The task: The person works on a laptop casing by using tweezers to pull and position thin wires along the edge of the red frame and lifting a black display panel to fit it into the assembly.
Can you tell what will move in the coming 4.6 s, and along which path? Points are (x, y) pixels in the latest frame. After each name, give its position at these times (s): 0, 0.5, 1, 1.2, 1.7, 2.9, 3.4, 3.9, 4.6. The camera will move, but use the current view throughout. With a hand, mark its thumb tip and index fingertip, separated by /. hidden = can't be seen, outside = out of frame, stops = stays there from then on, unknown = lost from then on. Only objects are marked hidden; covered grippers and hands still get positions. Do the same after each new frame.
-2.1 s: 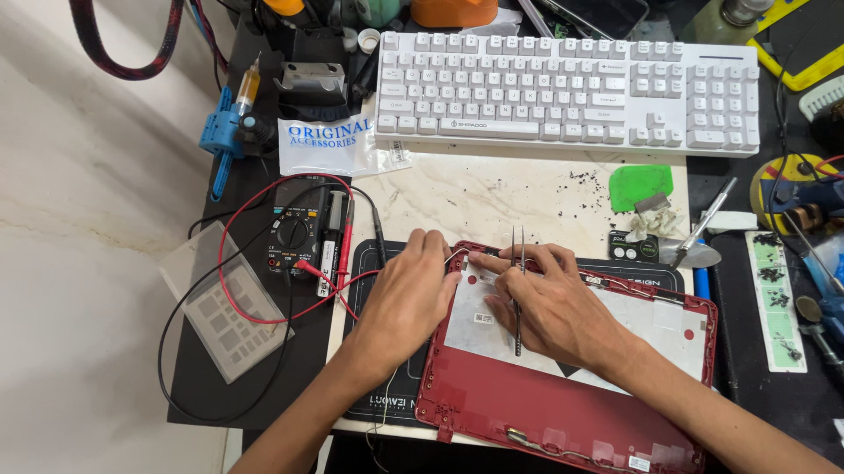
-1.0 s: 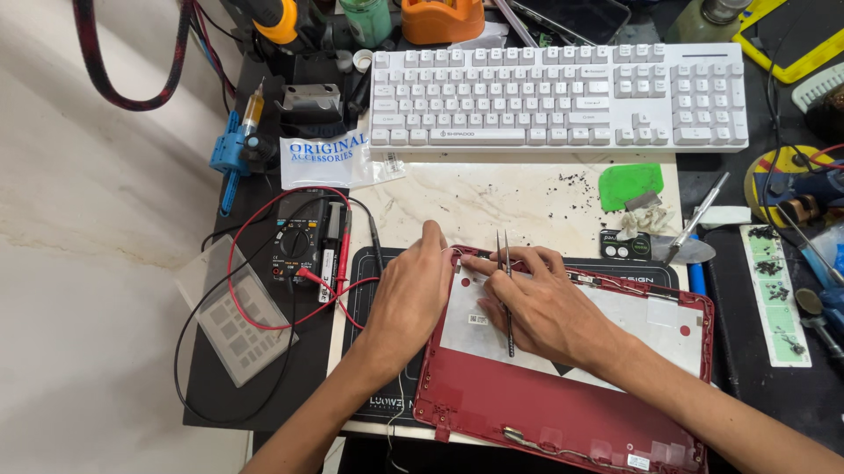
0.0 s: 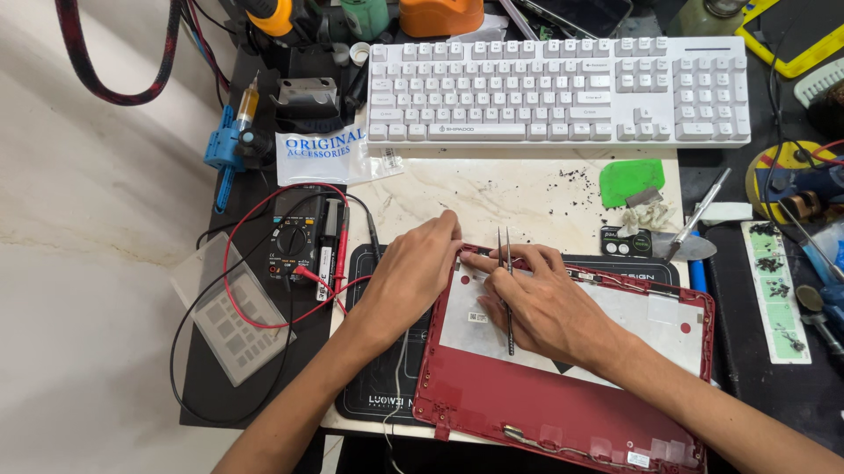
metal tweezers: (508, 292) (508, 292) (507, 293) (507, 293) (504, 290) (504, 291) (505, 289) (503, 285) (494, 274)
thin white and black wires: (404, 350) (405, 356) (407, 357) (414, 353) (409, 355) (408, 361) (411, 359) (404, 397) (397, 398)
left hand: (457, 242)/(448, 240) (450, 248)/(442, 248) (456, 249)/(452, 244) (459, 242)/(452, 243) (459, 242)/(449, 247) (457, 248)/(448, 248) (457, 254)/(448, 254) (453, 280)/(451, 258) (440, 282)/(436, 253)
right hand: (487, 303)/(499, 293) (487, 303)/(501, 293) (487, 304)/(501, 296) (487, 304)/(503, 295) (484, 302)/(500, 291) (480, 301)/(497, 293) (481, 299)/(500, 289) (481, 303)/(503, 293) (469, 293)/(495, 281)

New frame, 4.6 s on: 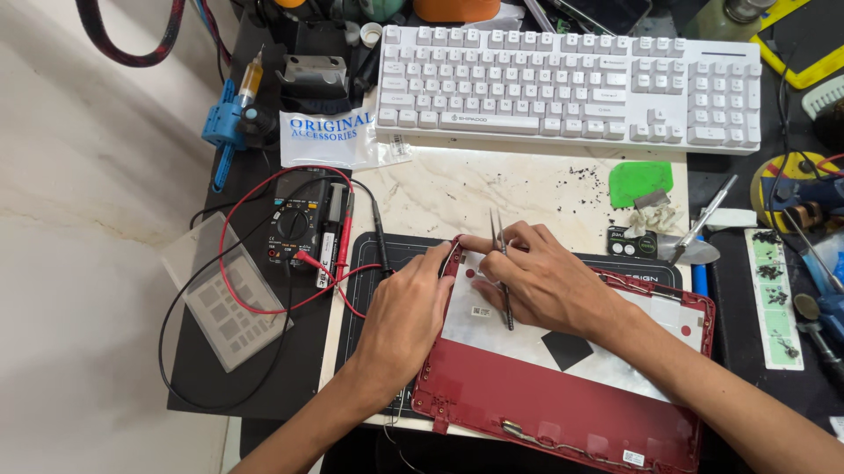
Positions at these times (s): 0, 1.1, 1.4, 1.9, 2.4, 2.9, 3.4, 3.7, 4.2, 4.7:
metal tweezers: (504, 270) (503, 278) (507, 279) (519, 266) (516, 231) (555, 232) (688, 223) (701, 263) (677, 278) (673, 295)
thin white and black wires: (402, 392) (423, 362) (422, 344) (429, 343) (418, 375) (411, 366) (521, 208) (552, 225) (521, 228) (474, 239)
left hand: (449, 276)/(446, 247) (456, 275)/(459, 258) (441, 266)/(446, 253) (455, 295)/(444, 271) (469, 304)/(438, 271) (479, 290)/(448, 305) (519, 234)/(486, 211) (552, 251)/(505, 226) (522, 256)/(498, 203) (576, 253)/(570, 224)
right hand: (476, 288)/(504, 277) (483, 292)/(502, 280) (480, 295)/(509, 281) (485, 279)/(511, 268) (476, 278)/(512, 236) (503, 257)/(540, 231) (622, 230)/(663, 226) (640, 272)/(694, 263) (626, 278)/(662, 262) (622, 283)/(662, 292)

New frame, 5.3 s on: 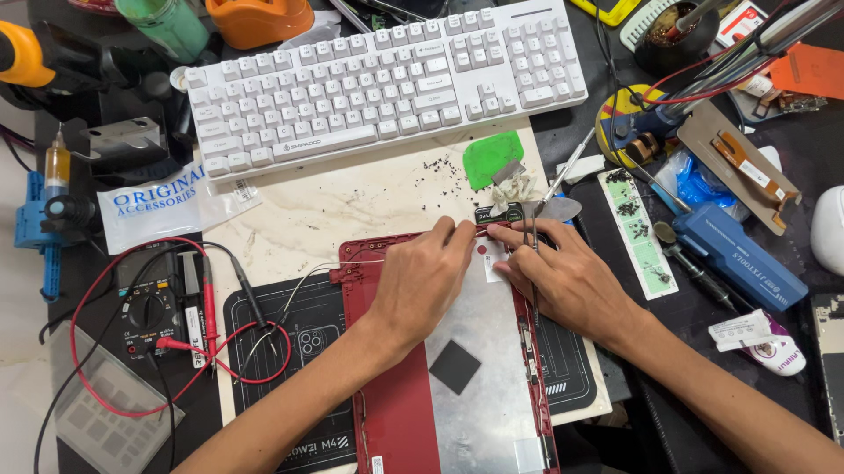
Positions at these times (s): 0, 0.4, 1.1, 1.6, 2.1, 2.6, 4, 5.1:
metal tweezers: (533, 265) (530, 265) (541, 266) (535, 265) (523, 259) (523, 255) (526, 259) (547, 255)
thin white and black wires: (369, 262) (369, 268) (373, 268) (376, 264) (375, 289) (370, 319) (351, 332) (456, 242)
left hand: (466, 246)/(461, 237) (467, 248)/(461, 241) (477, 235)/(462, 228) (479, 236)/(464, 227) (473, 249)/(465, 246) (472, 257)/(469, 243) (468, 246)/(457, 240) (450, 259)/(442, 236)
right hand: (498, 272)/(521, 263) (499, 276)/(520, 263) (499, 270)/(524, 260) (501, 272)/(520, 263) (506, 275)/(507, 261) (514, 275)/(510, 264) (501, 271)/(511, 268) (516, 250)/(536, 257)

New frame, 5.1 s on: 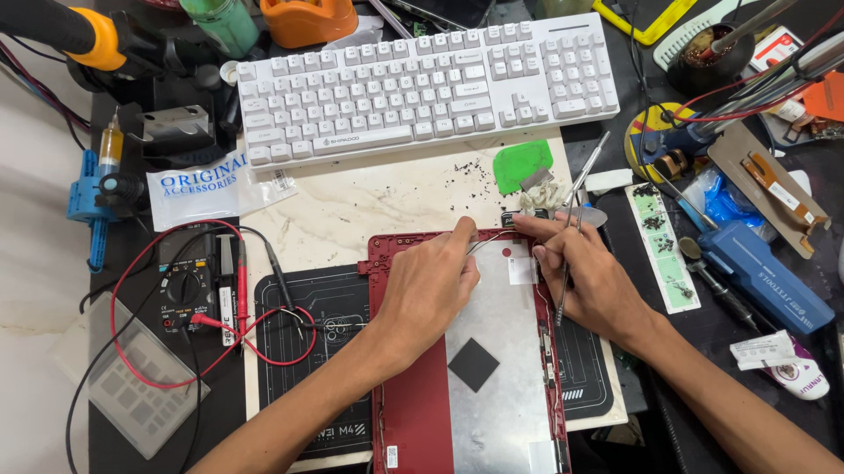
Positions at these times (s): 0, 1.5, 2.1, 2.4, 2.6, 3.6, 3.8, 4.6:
metal tweezers: (567, 261) (548, 263) (550, 266) (552, 264) stops
thin white and black wires: (477, 244) (361, 326) (485, 241) (434, 304) (417, 311) (395, 284) (403, 298) (390, 276)
left hand: (471, 260)/(464, 237) (464, 264)/(483, 231) (479, 253)/(468, 246) (442, 258)/(447, 241) (427, 269)/(434, 253) (333, 323)/(357, 279) (343, 335)/(361, 308) (323, 266)/(348, 259)
right hand: (536, 255)/(556, 262) (526, 273)/(531, 262) (524, 273)/(533, 265) (526, 273)/(534, 265) (524, 274)/(539, 269) (529, 272)/(540, 268) stops

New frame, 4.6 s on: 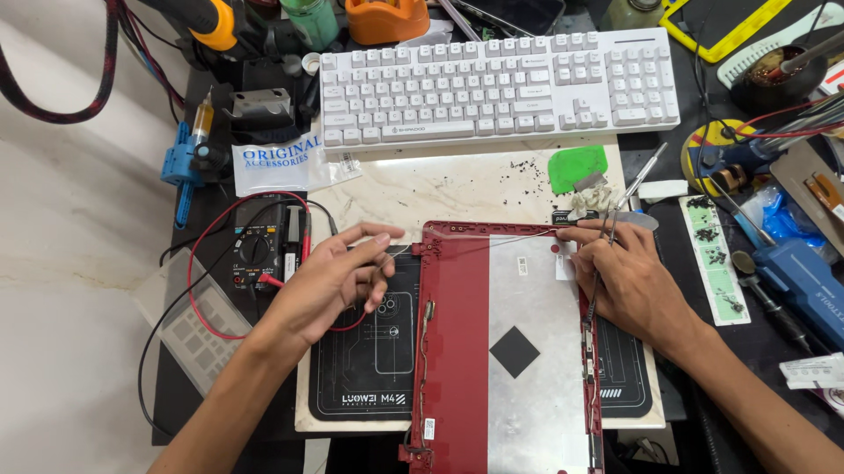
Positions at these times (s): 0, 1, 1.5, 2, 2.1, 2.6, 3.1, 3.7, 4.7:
metal tweezers: (600, 261) (599, 262) (599, 260) (572, 296) (540, 304) (470, 250) (458, 238) (462, 233) (487, 254)
thin white and black wires: (439, 258) (441, 275) (441, 275) (443, 279) (442, 279) (430, 275) (427, 281) (441, 266) (426, 250)
left hand: (380, 241)/(400, 239) (401, 286)/(405, 289) (409, 292)/(413, 299) (416, 295)/(418, 292) (416, 294)/(418, 292) (390, 302)/(409, 260) (380, 281)/(400, 239) (378, 258)/(398, 226) (408, 295)/(396, 213)
right hand: (573, 269)/(586, 260) (568, 271)/(584, 261) (569, 270)/(584, 262) (520, 286)/(555, 287) (488, 296)/(520, 294) (436, 276)/(466, 260) (430, 277)/(446, 250) (432, 243)/(451, 246) (464, 263)/(473, 255)

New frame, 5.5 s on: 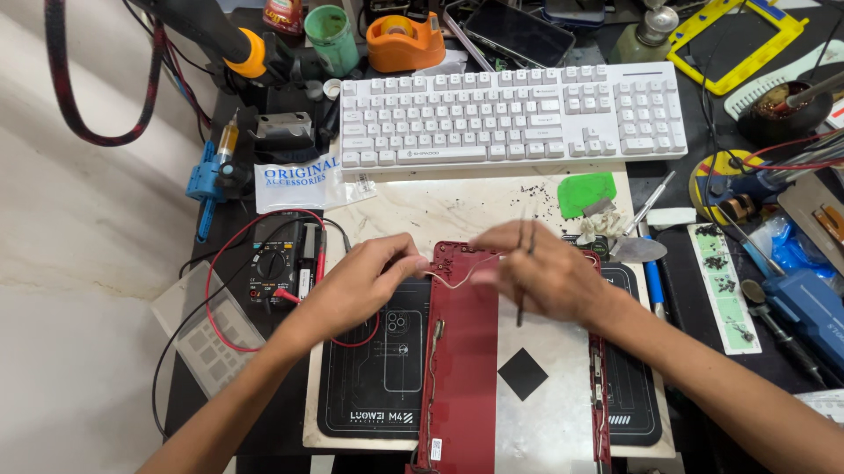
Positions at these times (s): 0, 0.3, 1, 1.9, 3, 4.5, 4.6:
metal tweezers: (524, 267) (611, 210) (571, 246) (450, 243) (473, 231) (492, 248) (489, 245)
thin white and black wires: (447, 284) (446, 251) (438, 225) (414, 236) (427, 230) (435, 249) (435, 249)
left hand: (424, 259)/(416, 269) (390, 260)/(393, 250) (368, 241)/(371, 227) (373, 262)/(381, 239) (406, 231)/(409, 244) (398, 229)/(409, 228) (402, 232)/(411, 229)
right hand: (481, 285)/(513, 275) (563, 200)/(593, 210) (526, 263)/(555, 248) (419, 264)/(415, 231) (437, 249)/(442, 244) (466, 269)/(458, 257) (462, 267)/(456, 254)

